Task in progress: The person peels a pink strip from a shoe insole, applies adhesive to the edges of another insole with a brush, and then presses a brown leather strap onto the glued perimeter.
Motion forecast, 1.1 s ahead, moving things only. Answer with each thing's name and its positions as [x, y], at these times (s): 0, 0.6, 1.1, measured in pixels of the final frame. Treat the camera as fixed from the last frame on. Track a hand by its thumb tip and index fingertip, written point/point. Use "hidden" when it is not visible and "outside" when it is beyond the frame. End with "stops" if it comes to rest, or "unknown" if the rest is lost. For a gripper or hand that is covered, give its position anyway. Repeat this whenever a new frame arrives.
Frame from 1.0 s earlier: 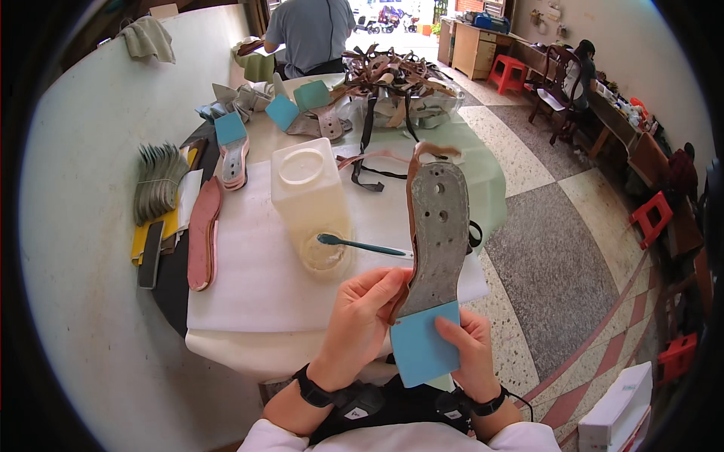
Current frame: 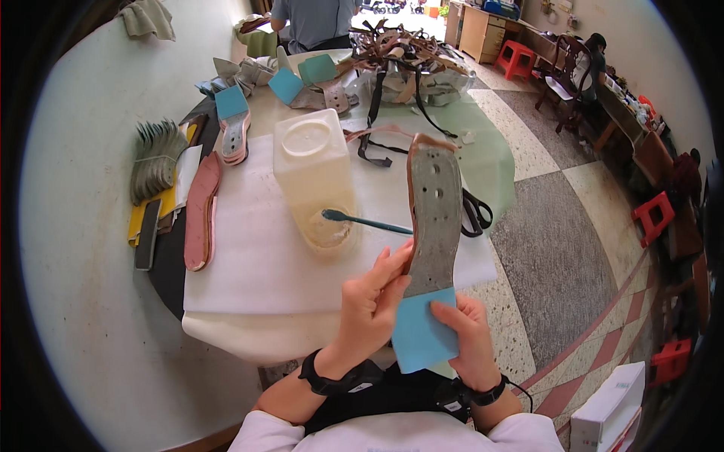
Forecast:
grey insole with blue end: [431, 258] [419, 278] [397, 287]
brown leather strap: [411, 209] [400, 223] [365, 228]
left hand: [403, 277]/[411, 249] [395, 275]/[401, 256] [367, 250]/[386, 229]
right hand: [437, 306]/[423, 305] [422, 323]/[408, 320] [412, 328]/[399, 325]

